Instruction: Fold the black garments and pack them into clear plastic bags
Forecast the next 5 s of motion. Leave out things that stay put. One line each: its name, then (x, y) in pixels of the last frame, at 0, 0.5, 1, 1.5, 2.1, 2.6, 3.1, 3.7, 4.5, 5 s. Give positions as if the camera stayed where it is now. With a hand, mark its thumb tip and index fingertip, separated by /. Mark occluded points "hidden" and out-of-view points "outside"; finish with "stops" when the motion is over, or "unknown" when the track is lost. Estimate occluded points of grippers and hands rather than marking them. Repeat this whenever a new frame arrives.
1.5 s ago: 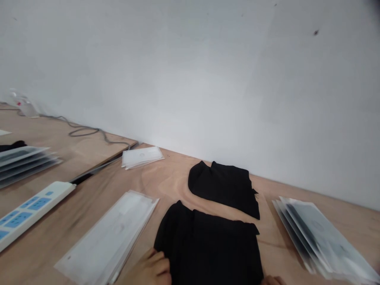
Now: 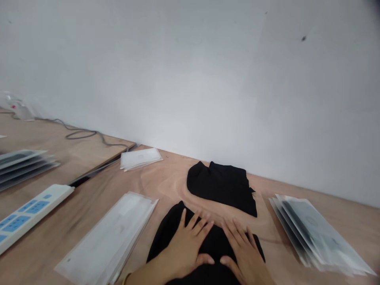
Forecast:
black garment: (211, 249) (207, 255) (210, 251) (215, 256) (224, 236) (238, 238) (238, 240) (238, 242) (234, 243) (235, 251)
left hand: (215, 259)/(215, 222) (206, 228)/(207, 216) (201, 215)/(204, 211) (188, 281)/(199, 258) (182, 214)/(176, 215) (199, 213)/(196, 204) (208, 251)/(218, 248) (198, 267)/(210, 258) outside (226, 232)/(226, 225)
right hand: (225, 256)/(224, 227) (246, 240)/(240, 228) (252, 230)/(250, 228) (274, 276)/(262, 264) (264, 225)/(268, 222) (204, 259)/(206, 230) (231, 235)/(229, 232) (230, 232)/(227, 233) unknown

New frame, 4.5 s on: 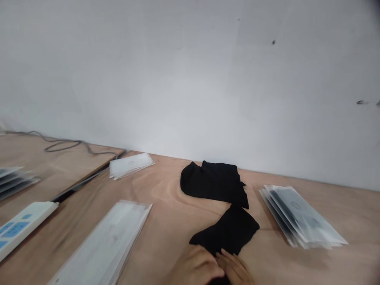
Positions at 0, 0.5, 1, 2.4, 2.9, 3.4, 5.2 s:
black garment: (227, 237) (230, 245) (225, 237) (227, 234) (221, 241) (216, 247) (193, 235)
clear plastic ROCKBROS bag: (104, 245) (104, 245) (104, 245) (104, 245) (94, 256) (177, 240) (189, 237)
left hand: outside/(224, 279) (219, 228)/(219, 221) (208, 210)/(210, 217) (183, 235)/(184, 224) (122, 245)/(122, 251) (197, 232)/(199, 240) (210, 233)/(209, 243)

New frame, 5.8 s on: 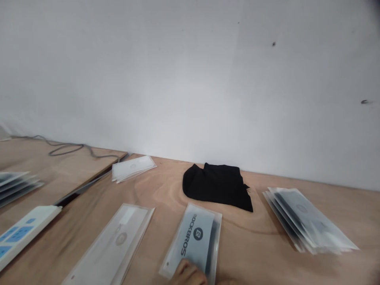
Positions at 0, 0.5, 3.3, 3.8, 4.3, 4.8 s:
black garment: (217, 185) (217, 185) (214, 236) (214, 234) (211, 241) (214, 242)
clear plastic ROCKBROS bag: (194, 241) (195, 240) (302, 209) stops

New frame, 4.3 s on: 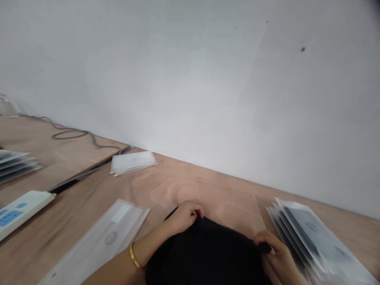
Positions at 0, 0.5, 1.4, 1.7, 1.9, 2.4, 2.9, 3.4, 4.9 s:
black garment: (208, 255) (210, 258) (223, 273) outside outside (216, 244) (232, 248) (236, 248) (220, 278)
left hand: (194, 217)/(203, 221) outside/(212, 236) (195, 249)/(201, 249) outside/(194, 280) (180, 256)/(177, 243) (173, 231)/(167, 230) (212, 267)/(210, 232) (208, 277)/(217, 269) (201, 259)/(213, 277)
right hand: (260, 249)/(254, 248) (234, 259)/(231, 234) (276, 275)/(274, 275) unknown

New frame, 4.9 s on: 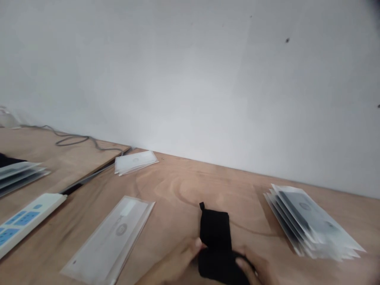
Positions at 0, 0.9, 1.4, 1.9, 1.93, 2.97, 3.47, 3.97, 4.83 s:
black garment: (218, 249) (222, 237) (213, 241) (205, 245) (206, 245) (205, 230) (204, 236) (206, 234) (201, 225)
clear plastic ROCKBROS bag: (111, 238) (111, 238) (104, 242) (170, 236) (170, 235) (203, 227) (202, 234) (206, 234) (201, 224)
left hand: (202, 238)/(215, 253) (213, 218)/(216, 216) (153, 229)/(151, 225) (190, 238)/(191, 245) (191, 235)/(192, 244) (215, 254)/(214, 260) unknown

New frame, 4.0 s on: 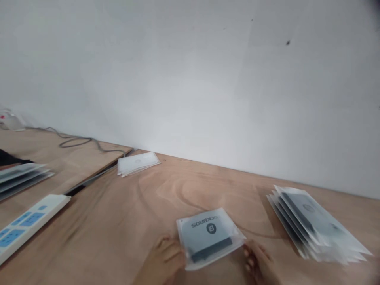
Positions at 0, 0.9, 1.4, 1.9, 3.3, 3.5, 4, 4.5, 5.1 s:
black garment: (209, 236) (204, 227) (292, 201) (327, 221) (220, 281) outside outside (196, 282) (210, 244)
clear plastic ROCKBROS bag: (209, 236) (204, 225) (293, 199) (329, 220) (220, 281) outside (202, 284) (195, 281) (196, 247)
left hand: (180, 268)/(186, 276) (210, 247)/(206, 214) (196, 224)/(195, 204) (203, 231)/(201, 215) (205, 253)/(208, 255) (207, 250)/(206, 251) (189, 234)/(187, 244) (187, 234)/(184, 243) (182, 223)/(181, 215)
right hand: (239, 239)/(240, 258) (208, 239)/(210, 217) (307, 218)/(300, 218) (293, 264)/(294, 267) (207, 260)/(204, 262) (201, 241)/(200, 248) (220, 257)/(225, 272) (238, 265)/(236, 271) (218, 226)/(217, 226)

